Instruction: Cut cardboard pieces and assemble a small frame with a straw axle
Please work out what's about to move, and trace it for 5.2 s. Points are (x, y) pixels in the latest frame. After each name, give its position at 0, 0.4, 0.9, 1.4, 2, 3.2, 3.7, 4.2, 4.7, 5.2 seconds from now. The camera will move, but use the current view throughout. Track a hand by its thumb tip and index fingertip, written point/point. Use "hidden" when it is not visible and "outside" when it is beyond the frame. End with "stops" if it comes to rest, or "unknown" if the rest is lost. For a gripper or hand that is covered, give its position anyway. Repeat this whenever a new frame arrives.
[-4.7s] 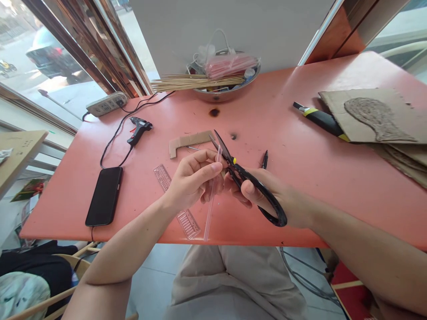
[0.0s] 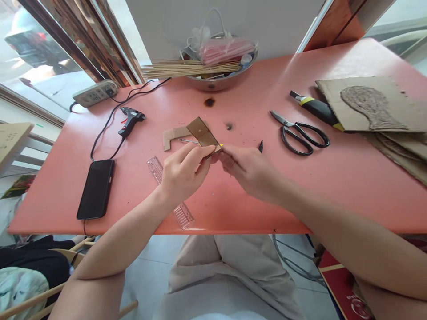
left hand: (205, 151)/(214, 154) (210, 155)/(220, 157) (208, 153)/(222, 156) (208, 153)/(218, 156) (207, 151)/(214, 157) (209, 157)/(214, 164) (206, 163)/(217, 168) (206, 150)/(212, 157) (206, 156)/(215, 164) (205, 153)/(213, 162)
right hand: (216, 153)/(213, 166) (225, 157)/(218, 163) (210, 148)/(224, 168) (216, 153)/(219, 166) (218, 154)/(216, 159) (219, 159)/(227, 175) (215, 170)/(232, 176) (215, 151)/(219, 170) (218, 155)/(221, 170) (219, 155)/(219, 167)

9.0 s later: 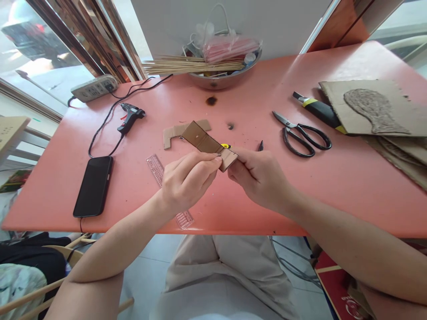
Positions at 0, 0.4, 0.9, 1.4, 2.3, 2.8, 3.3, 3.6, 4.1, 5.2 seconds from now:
translucent pink straw: hidden (267, 199) hidden hidden hidden (255, 202) (221, 180) (209, 191) (209, 191) hidden
folded cardboard strip with holes: (209, 144) (210, 146) (211, 142) (210, 137) (212, 140) (214, 141) (218, 140) (224, 141) (231, 143) (209, 140)
left hand: (209, 158)/(218, 169) (209, 160)/(218, 171) (209, 157)/(217, 168) (208, 152)/(210, 159) (209, 158)/(217, 168) (208, 162)/(218, 170) (208, 154)/(213, 163) (207, 155)/(216, 164) (211, 155)/(220, 163) (209, 156)/(217, 167)
right hand: (226, 158)/(231, 175) (214, 157)/(228, 178) (215, 155)/(224, 174) (216, 153)/(221, 171) (216, 156)/(227, 175) (214, 164)/(230, 176) (211, 160)/(223, 177) (231, 149)/(229, 159) (231, 154)/(231, 164) (215, 152)/(224, 173)

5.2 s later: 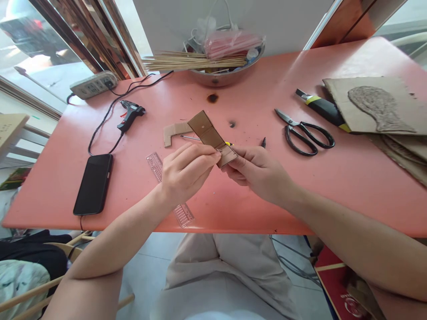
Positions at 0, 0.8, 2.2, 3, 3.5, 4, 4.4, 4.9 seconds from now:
translucent pink straw: hidden hidden (242, 219) (240, 220) (211, 191) (224, 151) (223, 157) (209, 173)
folded cardboard strip with holes: (211, 138) (214, 143) (218, 150) (221, 152) (216, 146) (217, 126) (212, 132) (181, 120)
left hand: (211, 155)/(219, 165) (209, 155)/(223, 158) (209, 160)/(215, 173) (209, 160)/(215, 167) (216, 147)/(213, 145) (212, 143)/(216, 147) (213, 148)/(215, 152) (179, 117)/(173, 124)
right hand: (218, 149)/(226, 171) (223, 155)/(231, 173) (228, 160)/(225, 173) (222, 163)/(223, 168) (218, 152)/(232, 152) (220, 151)/(220, 163) (214, 151)/(226, 169) (214, 168)/(210, 172)

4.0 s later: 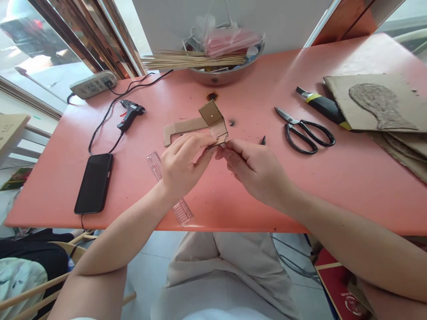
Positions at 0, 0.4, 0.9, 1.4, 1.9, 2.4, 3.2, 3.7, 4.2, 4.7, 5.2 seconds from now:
translucent pink straw: (221, 149) hidden (207, 172) (211, 170) stops
folded cardboard strip with holes: (215, 124) (210, 130) (180, 119) (174, 117) (182, 116) (184, 118) (200, 125) (200, 124) (196, 115) (193, 118) (207, 132)
yellow and black screwdriver: (199, 139) (199, 139) (199, 139) (222, 126) (211, 138) (207, 142) (201, 139) (200, 142) (197, 149) (197, 155) (201, 147)
left hand: (211, 142)/(215, 145) (211, 146)/(213, 151) (177, 116)/(172, 123) (173, 114)/(162, 121) (186, 120)/(174, 126) (192, 127)/(182, 131) (206, 132)/(198, 139) (209, 132)/(197, 143) (202, 128)/(191, 137) (203, 130)/(192, 140) (207, 137)/(199, 147)
right hand: (218, 150)/(219, 162) (212, 150)/(224, 167) (213, 166)/(209, 171) (231, 138)/(228, 140) (220, 147)/(218, 147) (213, 151)/(215, 159) (201, 150)/(212, 165) (202, 152)/(213, 167) (198, 155)/(211, 170) stops

